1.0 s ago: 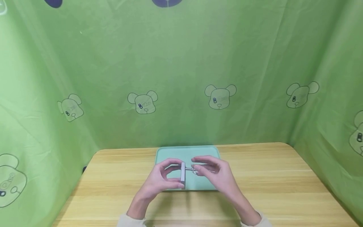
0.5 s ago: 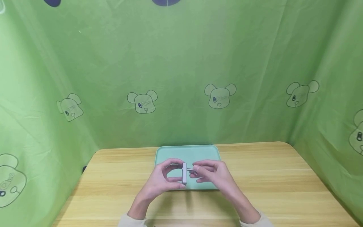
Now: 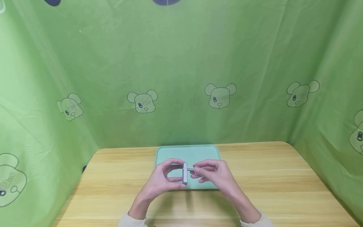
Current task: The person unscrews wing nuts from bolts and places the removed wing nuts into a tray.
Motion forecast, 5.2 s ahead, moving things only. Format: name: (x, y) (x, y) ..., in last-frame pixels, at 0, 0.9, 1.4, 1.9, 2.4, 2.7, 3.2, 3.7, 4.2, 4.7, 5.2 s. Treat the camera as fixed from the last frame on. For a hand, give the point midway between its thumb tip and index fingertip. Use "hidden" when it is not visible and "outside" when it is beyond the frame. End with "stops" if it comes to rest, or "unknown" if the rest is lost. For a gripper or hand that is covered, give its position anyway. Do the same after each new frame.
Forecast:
right hand: (203, 167) (201, 169) (200, 168) (205, 160) (203, 165) (203, 167) (202, 167) (200, 168) (199, 169) (203, 162) (203, 166)

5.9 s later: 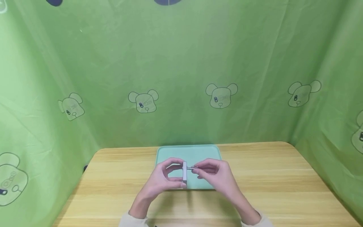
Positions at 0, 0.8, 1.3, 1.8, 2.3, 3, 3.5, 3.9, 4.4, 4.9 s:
right hand: (203, 168) (202, 171) (207, 160) (204, 166) (204, 168) (202, 168) (202, 170) (201, 170) (204, 161) (205, 163)

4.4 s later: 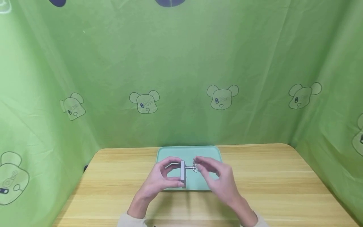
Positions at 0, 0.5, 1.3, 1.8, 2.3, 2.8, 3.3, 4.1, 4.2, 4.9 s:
right hand: (205, 162) (206, 164) (204, 169) (203, 169) (203, 169) (207, 163) (207, 163) (205, 169) stops

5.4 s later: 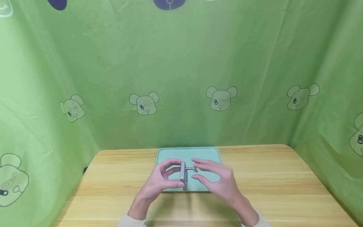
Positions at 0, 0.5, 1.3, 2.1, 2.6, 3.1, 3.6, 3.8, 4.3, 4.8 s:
right hand: (203, 170) (208, 163) (205, 169) (203, 170) (202, 170) (206, 161) (205, 168) stops

